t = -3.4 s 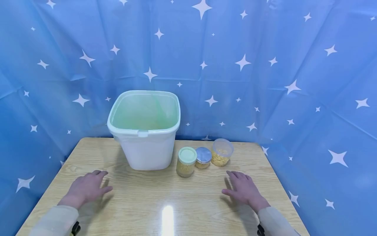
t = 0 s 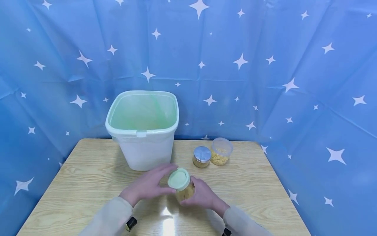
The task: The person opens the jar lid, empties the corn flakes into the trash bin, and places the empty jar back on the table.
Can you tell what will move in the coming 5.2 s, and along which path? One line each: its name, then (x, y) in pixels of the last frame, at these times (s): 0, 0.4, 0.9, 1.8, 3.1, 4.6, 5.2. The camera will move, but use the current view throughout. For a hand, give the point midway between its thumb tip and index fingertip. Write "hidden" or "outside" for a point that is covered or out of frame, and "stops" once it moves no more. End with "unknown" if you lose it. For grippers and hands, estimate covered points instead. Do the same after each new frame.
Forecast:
left hand: (182, 179) (185, 184) (187, 184) (185, 185) (184, 182) (181, 181) (184, 172)

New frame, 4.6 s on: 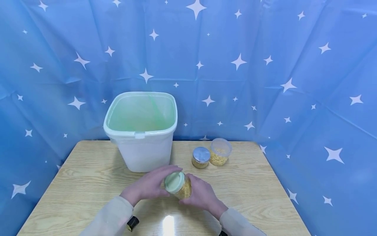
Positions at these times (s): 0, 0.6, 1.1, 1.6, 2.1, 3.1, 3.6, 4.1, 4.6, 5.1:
clear plastic jar: (183, 188) (184, 186) (184, 186) (184, 186) (184, 186) (188, 181) (191, 181) stops
pale green jar lid: (174, 182) (175, 178) (175, 178) (175, 180) (174, 178) (159, 177) (146, 188) (142, 189) (136, 191) (135, 191)
left hand: (180, 182) (183, 173) (181, 179) (182, 181) (183, 178) (167, 174) (153, 186) (146, 187) (140, 191) (137, 186)
right hand: (186, 190) (187, 189) (186, 189) (187, 189) (187, 190) (195, 188) (199, 185) stops

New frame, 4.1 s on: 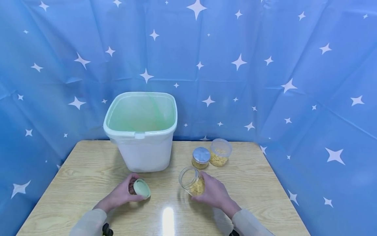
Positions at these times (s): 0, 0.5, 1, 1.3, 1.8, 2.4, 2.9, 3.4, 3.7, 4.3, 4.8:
clear plastic jar: (192, 182) (193, 181) (193, 180) (194, 176) (196, 162) (202, 141) (203, 124) (200, 112) (195, 108) (190, 105) (187, 104)
pale green jar lid: (142, 189) (136, 191) stops
left hand: (146, 187) (140, 191) (137, 186) (124, 166) (107, 132) (118, 130) (123, 131) stops
right hand: (200, 187) (200, 187) (201, 184) (201, 181) (204, 168) (210, 149) (213, 131) (211, 116) (206, 113) (202, 107) (200, 105)

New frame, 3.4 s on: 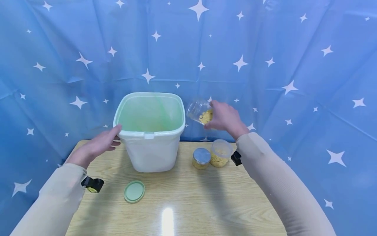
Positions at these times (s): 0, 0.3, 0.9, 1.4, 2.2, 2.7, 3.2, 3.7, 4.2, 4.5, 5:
clear plastic jar: (201, 112) (197, 109) (191, 106) (188, 105) (184, 104) (183, 104) (180, 104) (178, 105) stops
right hand: (212, 117) (208, 114) (203, 107) (202, 106) (197, 101) (195, 100) (194, 98) stops

